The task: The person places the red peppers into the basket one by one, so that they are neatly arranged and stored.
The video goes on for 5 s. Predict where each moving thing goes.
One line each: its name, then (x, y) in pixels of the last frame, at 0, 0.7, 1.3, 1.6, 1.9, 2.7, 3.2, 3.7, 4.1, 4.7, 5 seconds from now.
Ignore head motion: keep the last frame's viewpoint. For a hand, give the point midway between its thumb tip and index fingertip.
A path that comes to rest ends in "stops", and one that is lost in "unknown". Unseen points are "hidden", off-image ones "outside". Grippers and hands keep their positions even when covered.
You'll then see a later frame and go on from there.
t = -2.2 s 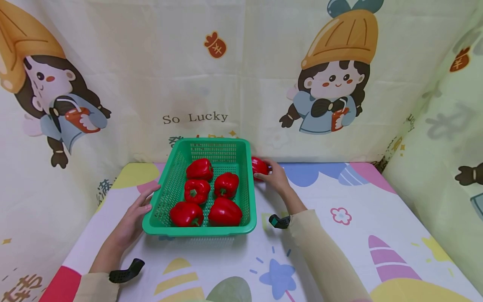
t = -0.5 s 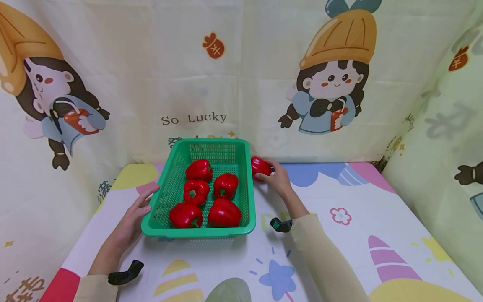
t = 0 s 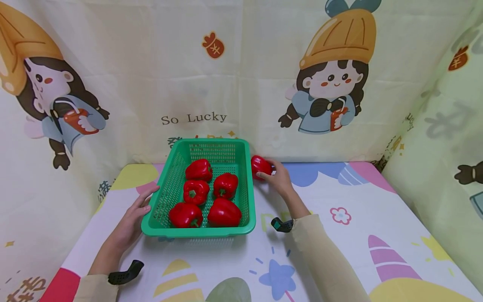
red bell pepper: (260, 167) (261, 166) (262, 163) (263, 162) (263, 162) (263, 160) (264, 159) (264, 157) (264, 155) stops
right hand: (261, 167) (263, 164) (265, 163) (265, 162) (266, 162) (266, 160) (267, 159) (268, 156) (268, 154) stops

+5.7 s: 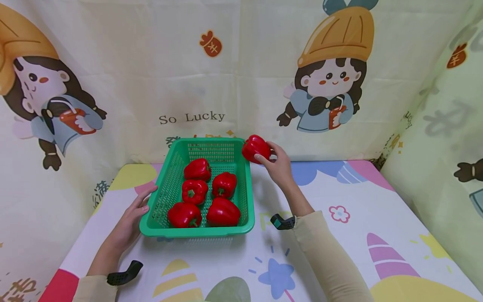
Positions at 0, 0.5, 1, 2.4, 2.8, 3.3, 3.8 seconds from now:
red bell pepper: (256, 149) (253, 150) (250, 150) (245, 151) (244, 151) (242, 151) (224, 164)
right hand: (260, 149) (257, 149) (254, 149) (250, 150) stops

